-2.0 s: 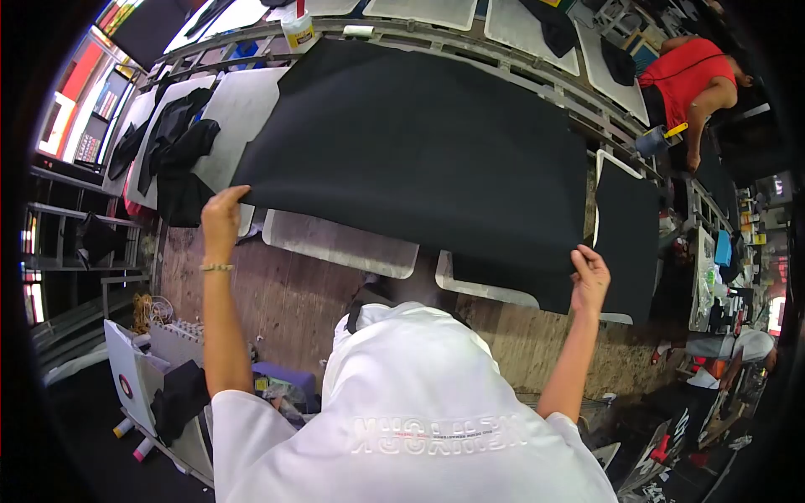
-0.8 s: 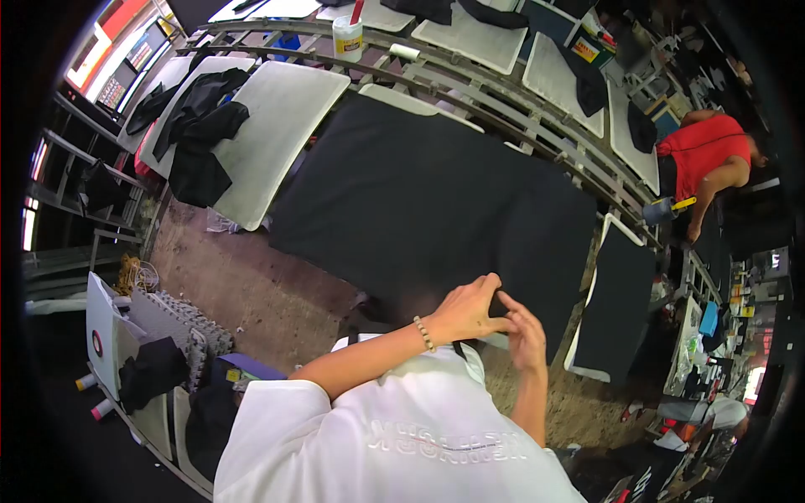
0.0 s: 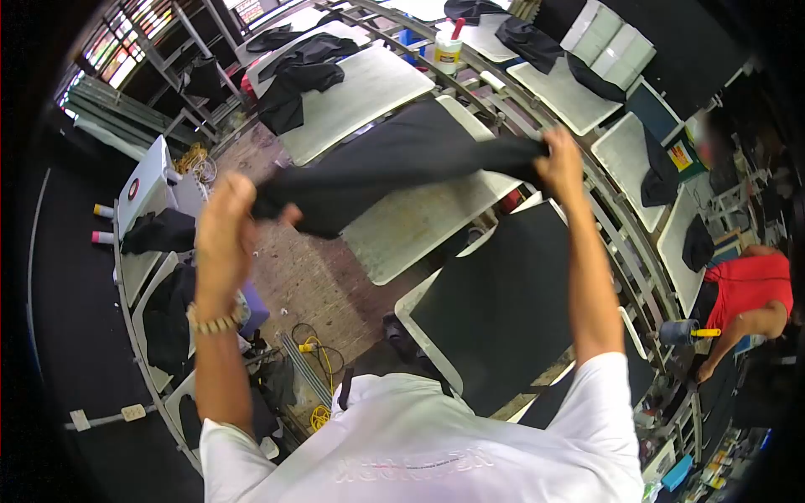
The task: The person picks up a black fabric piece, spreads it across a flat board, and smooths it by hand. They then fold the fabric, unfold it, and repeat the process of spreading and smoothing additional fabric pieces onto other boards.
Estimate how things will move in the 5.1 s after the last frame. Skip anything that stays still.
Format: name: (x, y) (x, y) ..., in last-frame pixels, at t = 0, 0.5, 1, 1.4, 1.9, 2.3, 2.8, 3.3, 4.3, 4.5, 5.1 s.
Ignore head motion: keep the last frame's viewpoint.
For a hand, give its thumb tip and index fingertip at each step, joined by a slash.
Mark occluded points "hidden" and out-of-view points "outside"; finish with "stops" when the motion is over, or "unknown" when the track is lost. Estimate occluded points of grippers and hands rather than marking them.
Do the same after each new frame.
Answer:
black fabric shirt panel: (384, 163) (298, 56) (331, 69) (358, 80) (384, 132) (411, 149) (422, 167) (429, 178) (449, 210) (451, 216) (456, 225)
left hand: (243, 178)/(251, 195) (166, 26)/(165, 22) unknown
right hand: (541, 154)/(541, 138) outside unknown

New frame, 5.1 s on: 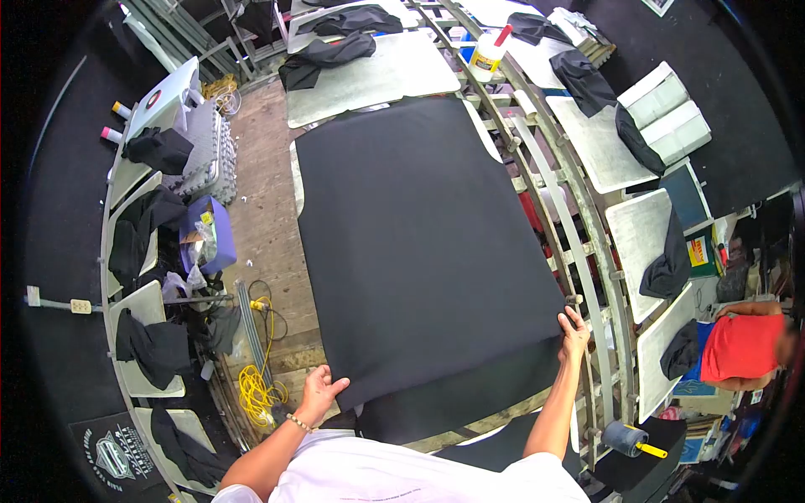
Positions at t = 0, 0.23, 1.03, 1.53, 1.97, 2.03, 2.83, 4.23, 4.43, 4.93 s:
left hand: (348, 380)/(343, 367) (347, 380)/(342, 369) (349, 386)/(346, 374) (350, 387)/(346, 376) (351, 389)/(348, 377) (352, 390)/(348, 377) (355, 395)/(352, 382) stops
right hand: (559, 313)/(566, 304) (559, 316)/(565, 306) (559, 321)/(566, 311) (560, 324)/(567, 314) (561, 326)/(567, 316) stops

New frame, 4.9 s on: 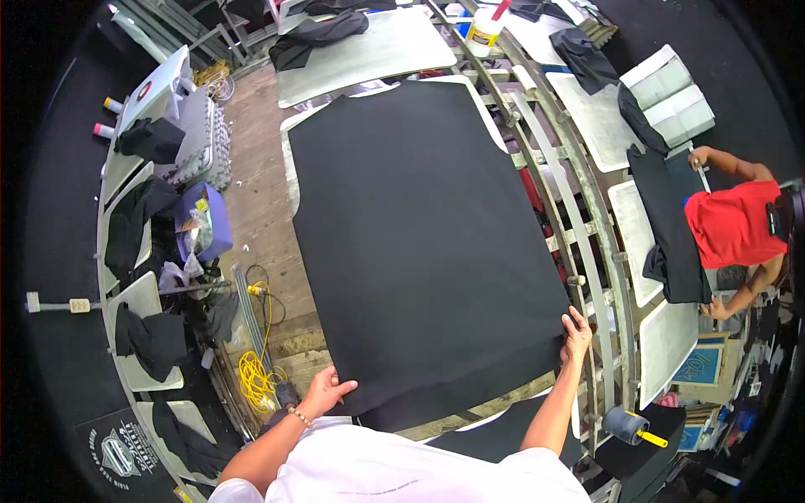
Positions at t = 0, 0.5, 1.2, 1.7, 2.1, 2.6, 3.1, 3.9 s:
black fabric shirt panel: (415, 233) (413, 234) (408, 228) (408, 232) (396, 217) (402, 199) (404, 198) (426, 243)
left hand: (354, 381)/(351, 369) (309, 280)/(307, 288) (308, 258)/(303, 260) (307, 262)/(303, 263) (341, 176)/(340, 164) (362, 81)/(382, 88) (331, 185)/(318, 202) (325, 327)/(322, 334)
right hand: (563, 315)/(570, 304) (540, 227)/(549, 221) (525, 199)/(530, 198) (526, 201)/(536, 194) (392, 266)/(404, 239) (354, 248)/(374, 231) (423, 249)/(439, 241) (571, 314)/(576, 320)

